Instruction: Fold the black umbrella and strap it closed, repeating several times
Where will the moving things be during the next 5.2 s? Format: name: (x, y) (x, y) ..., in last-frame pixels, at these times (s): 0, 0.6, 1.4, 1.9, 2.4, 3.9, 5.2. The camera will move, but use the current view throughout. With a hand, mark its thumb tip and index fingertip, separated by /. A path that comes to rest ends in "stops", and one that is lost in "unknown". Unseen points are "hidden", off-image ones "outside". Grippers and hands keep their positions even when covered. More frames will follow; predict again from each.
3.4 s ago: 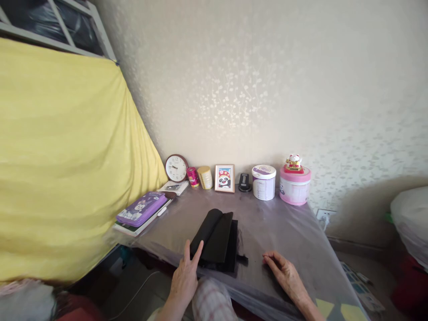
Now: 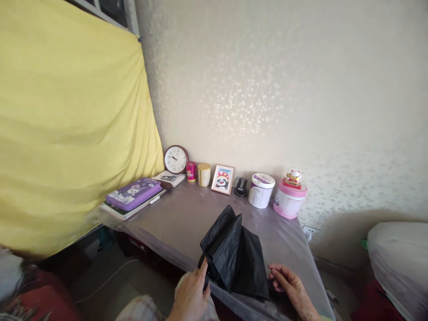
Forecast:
black folding umbrella: (233, 254) (241, 264) (241, 264) (242, 264) (242, 264) (241, 265) (235, 263)
left hand: (205, 286)/(207, 258) (206, 297)/(212, 261) (206, 298)/(211, 264) (208, 300)/(214, 269) (209, 302)/(218, 265) (213, 303)/(215, 267) (214, 302)/(214, 267)
right hand: (273, 270)/(268, 269) (273, 246)/(271, 244) (247, 223)/(247, 221) (238, 215)/(237, 220) (237, 219)/(237, 222) (275, 237)/(271, 233) (248, 240)/(242, 237)

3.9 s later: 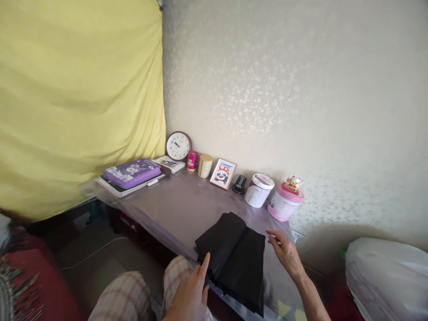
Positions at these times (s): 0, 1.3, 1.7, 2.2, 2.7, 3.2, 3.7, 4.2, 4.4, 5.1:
black folding umbrella: (233, 257) (228, 254) (228, 256) (228, 255) (229, 254) (229, 256) (230, 249) (227, 256) (226, 257) (228, 254)
left hand: (203, 287)/(207, 255) (204, 286)/(207, 254) (204, 287)/(207, 255) (204, 285)/(214, 256) (204, 285)/(211, 257) (204, 285)/(209, 256) (206, 286)/(208, 267) (204, 285)/(208, 257) stops
right hand: (269, 236)/(265, 232) (245, 234)/(239, 231) (222, 225)/(217, 225) (218, 226)/(213, 226) (222, 238)/(217, 236) (236, 220)/(233, 215) (200, 258)/(195, 259) (228, 224)/(224, 222) (234, 219)/(230, 218) (263, 269)/(254, 261)

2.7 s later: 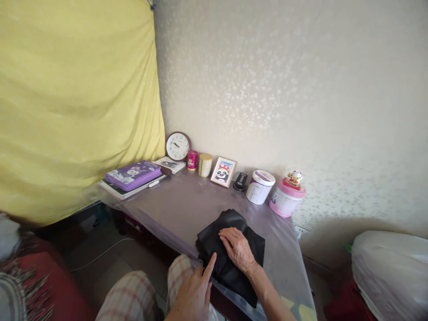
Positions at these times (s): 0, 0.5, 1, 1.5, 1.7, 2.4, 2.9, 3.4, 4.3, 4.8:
left hand: (207, 282)/(213, 255) (207, 282)/(211, 254) (208, 283)/(211, 264) (207, 283)/(210, 255) (207, 281)/(209, 254) (207, 279)/(208, 254) (206, 280)/(208, 254) (205, 281)/(212, 256) (207, 281)/(211, 254) (205, 277)/(209, 251)
right hand: (223, 236)/(218, 234) (237, 218)/(234, 212) (202, 256)/(196, 257) (229, 222)/(226, 219) (235, 217)/(231, 215) (265, 265)/(256, 257) (266, 263)/(254, 260) (250, 269)/(235, 262) (261, 256)/(254, 253) (230, 221)/(225, 219)

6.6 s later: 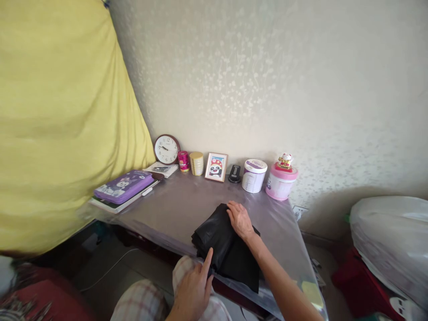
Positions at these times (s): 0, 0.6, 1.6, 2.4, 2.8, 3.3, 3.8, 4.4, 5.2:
right hand: (228, 211)/(225, 206) (222, 224)/(218, 221) (260, 249)/(249, 246) (218, 212)/(214, 213) (209, 217)/(208, 218) (209, 219)/(206, 217) (218, 225)/(214, 221) (214, 222)/(211, 220) (259, 242)/(252, 232)

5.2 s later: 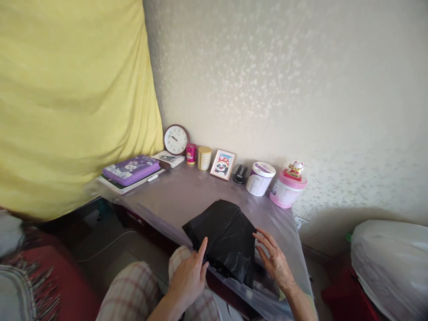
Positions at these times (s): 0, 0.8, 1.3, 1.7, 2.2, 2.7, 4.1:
right hand: (260, 246)/(253, 235) (242, 228)/(235, 224) (218, 210)/(211, 207) (211, 212)/(206, 212) (209, 213)/(205, 215) (208, 212)/(204, 210) (248, 215)/(242, 211)

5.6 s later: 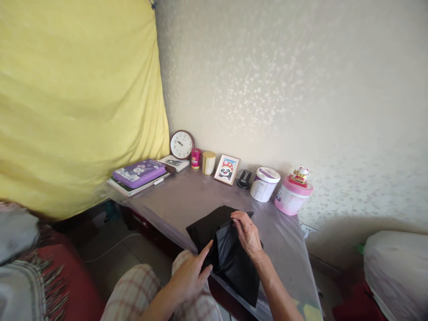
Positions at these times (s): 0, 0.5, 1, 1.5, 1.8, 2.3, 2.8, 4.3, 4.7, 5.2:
right hand: (237, 220)/(231, 217) (216, 215)/(212, 216) (214, 218)/(210, 220) (220, 225)/(215, 223) (231, 224)/(226, 220) (221, 225)/(217, 222) (228, 220)/(224, 218) (262, 255)/(252, 247) (240, 278)/(228, 278) (259, 277)/(252, 264)

